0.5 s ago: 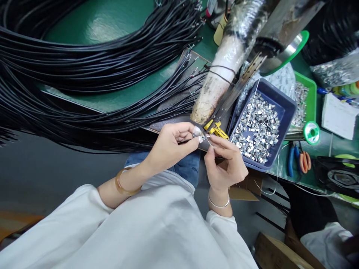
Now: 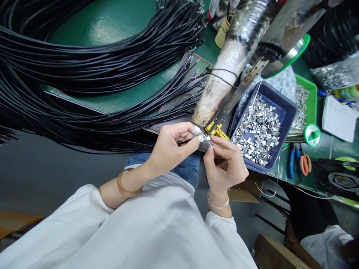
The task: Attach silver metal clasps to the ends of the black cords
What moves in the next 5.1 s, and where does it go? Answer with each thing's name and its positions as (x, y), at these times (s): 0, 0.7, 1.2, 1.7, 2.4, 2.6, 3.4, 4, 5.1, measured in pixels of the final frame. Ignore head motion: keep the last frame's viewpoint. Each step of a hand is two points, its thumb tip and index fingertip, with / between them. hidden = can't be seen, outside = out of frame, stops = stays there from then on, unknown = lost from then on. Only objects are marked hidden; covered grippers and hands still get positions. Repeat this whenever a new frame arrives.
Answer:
black cord: (184, 140) (186, 139) (186, 139) (185, 139) (186, 139) (186, 139) (182, 146) (184, 140) (178, 162)
silver metal clasp: (206, 138) (207, 138) (206, 137) (206, 138) (207, 137) (208, 137) (206, 145) (205, 136) (197, 166)
thin silver solder wire: (271, 196) (271, 196) (271, 195) (271, 196) (271, 195) (271, 195) (269, 199) (269, 195) (278, 168)
left hand: (204, 139)/(199, 143) (205, 143)/(200, 144) (204, 141)/(198, 143) (205, 142)/(201, 143) (206, 140)/(201, 142) (205, 141)/(200, 142) (201, 147)/(197, 148) (204, 140)/(203, 141) (190, 163)/(193, 162)
right hand: (209, 147)/(210, 149) (210, 146)/(211, 150) (210, 145)/(211, 147) (209, 145)/(211, 147) (209, 144)/(210, 146) (209, 144)/(210, 146) (222, 146)/(225, 151) (210, 143)/(211, 145) (271, 177)/(302, 177)

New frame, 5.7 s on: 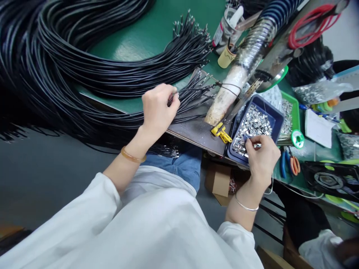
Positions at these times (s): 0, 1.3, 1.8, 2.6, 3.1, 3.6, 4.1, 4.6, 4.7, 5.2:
black cord: hidden (152, 127) (200, 143) (198, 146) (198, 144) (200, 150) (200, 148) (199, 150) (200, 149) (200, 145)
silver metal clasp: hidden hidden (227, 143) (216, 142) (216, 144) (216, 147) (216, 148) (216, 149) (217, 150) (216, 145)
left hand: (181, 95)/(179, 97) (179, 121)/(181, 119) (216, 145)/(214, 147) (215, 144)/(211, 150) (214, 147)/(211, 149) (213, 149)/(211, 151) (211, 149)/(210, 155) (218, 150)/(211, 151) (214, 150)/(211, 154) (219, 145)/(211, 148)
right hand: (249, 140)/(250, 144) (252, 138)/(254, 142) (228, 147)/(229, 149) (217, 145)/(216, 144) (217, 147)/(216, 144) (217, 148)/(216, 149) (217, 150)/(215, 147) (217, 149)/(216, 151) (216, 150)/(215, 151) (220, 147)/(220, 144)

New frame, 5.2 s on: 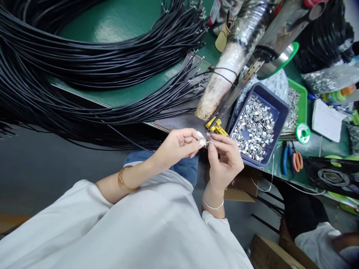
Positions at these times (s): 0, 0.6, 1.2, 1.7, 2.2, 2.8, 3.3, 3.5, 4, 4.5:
black cord: (190, 143) (189, 135) (192, 132) stops
silver metal clasp: (208, 143) (207, 135) (208, 132) stops
left hand: (210, 143)/(202, 146) (210, 140)/(205, 139) (207, 135)/(206, 136) (208, 133)/(208, 133) (207, 135)/(205, 138) (207, 134)/(206, 134) (204, 136)/(204, 138) (205, 138)/(206, 140) (206, 137)/(207, 137) (206, 136)/(207, 136)
right hand: (213, 145)/(212, 142) (215, 144)/(217, 144) (210, 141)/(211, 143) stops

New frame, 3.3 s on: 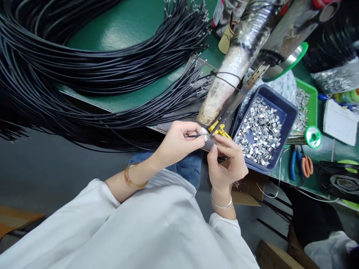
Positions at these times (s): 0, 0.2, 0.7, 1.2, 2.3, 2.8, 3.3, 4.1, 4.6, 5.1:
black cord: (192, 136) (192, 137) (192, 137) (194, 136) (186, 149) (191, 140) (193, 136) hidden hidden hidden
black cord: hidden hidden hidden hidden hidden hidden hidden hidden (136, 58) (177, 149)
silver metal clasp: (210, 137) (211, 137) (210, 137) (211, 136) (207, 147) (210, 139) (212, 136) hidden hidden hidden
thin silver solder wire: (274, 197) (274, 198) (273, 194) (274, 196) (269, 203) (271, 197) (274, 192) (282, 166) (273, 111) (276, 112)
left hand: (207, 141)/(207, 143) (208, 143)/(209, 145) (208, 142)/(210, 142) (209, 141)/(210, 141) (200, 150)/(209, 149) (208, 142)/(208, 143) (210, 138)/(209, 138) (189, 136)/(190, 133) (148, 75)/(141, 87) (197, 150)/(196, 148)
right hand: (212, 146)/(213, 148) (212, 145)/(214, 146) (210, 146)/(211, 147) (212, 144)/(213, 147) (213, 150)/(211, 153) (215, 148)/(218, 149) (214, 144)/(217, 146) (272, 175)/(264, 184) (258, 145)/(260, 149) (256, 139)/(258, 142)

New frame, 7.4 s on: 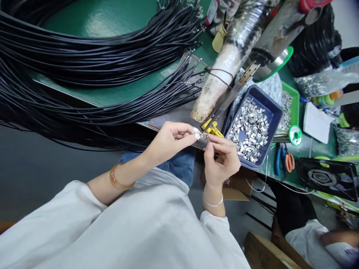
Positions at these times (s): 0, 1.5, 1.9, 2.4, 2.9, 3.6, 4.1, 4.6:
black cord: (184, 135) (187, 132) (187, 132) (186, 132) (186, 133) (185, 136) (185, 136) (185, 144)
left hand: (201, 138)/(198, 143) (200, 135)/(201, 138) (202, 135)/(203, 136) (201, 135)/(202, 136) (203, 138)/(205, 138) (202, 140)/(199, 142) (201, 139)/(199, 142) (197, 146)/(196, 150)
right hand: (208, 144)/(209, 145) (206, 142)/(207, 142) (206, 140)/(206, 141) (206, 140)/(208, 143) (206, 140)/(206, 140) (204, 141)/(206, 143) (202, 143)/(203, 144) (203, 145)/(202, 143)

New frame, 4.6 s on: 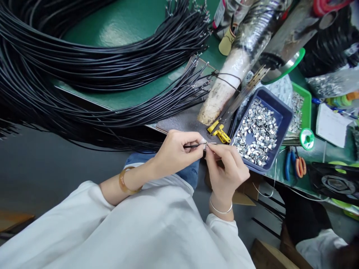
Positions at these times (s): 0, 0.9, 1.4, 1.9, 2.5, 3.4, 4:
black cord: (191, 146) (191, 138) (191, 138) (187, 165) hidden hidden hidden
black cord: hidden hidden hidden hidden hidden (192, 153) (190, 144)
silver metal clasp: (207, 144) (209, 136) (209, 136) (201, 167) hidden hidden hidden
silver metal clasp: hidden hidden hidden hidden hidden (240, 153) (209, 143)
thin silver solder wire: (269, 196) (269, 194) (272, 191) (278, 165) (270, 198) (273, 203) (277, 199)
left hand: (204, 148)/(202, 153) (209, 139)/(203, 143) (207, 137)/(204, 143) (194, 166)/(194, 172) (168, 99)/(168, 97) (205, 160)/(208, 165) (208, 147)/(204, 149)
right hand: (209, 148)/(209, 146) (210, 142)/(212, 143) (208, 143)/(210, 146) (255, 177)/(288, 172) (256, 137)/(257, 140) (246, 147)/(250, 155) (212, 146)/(209, 146)

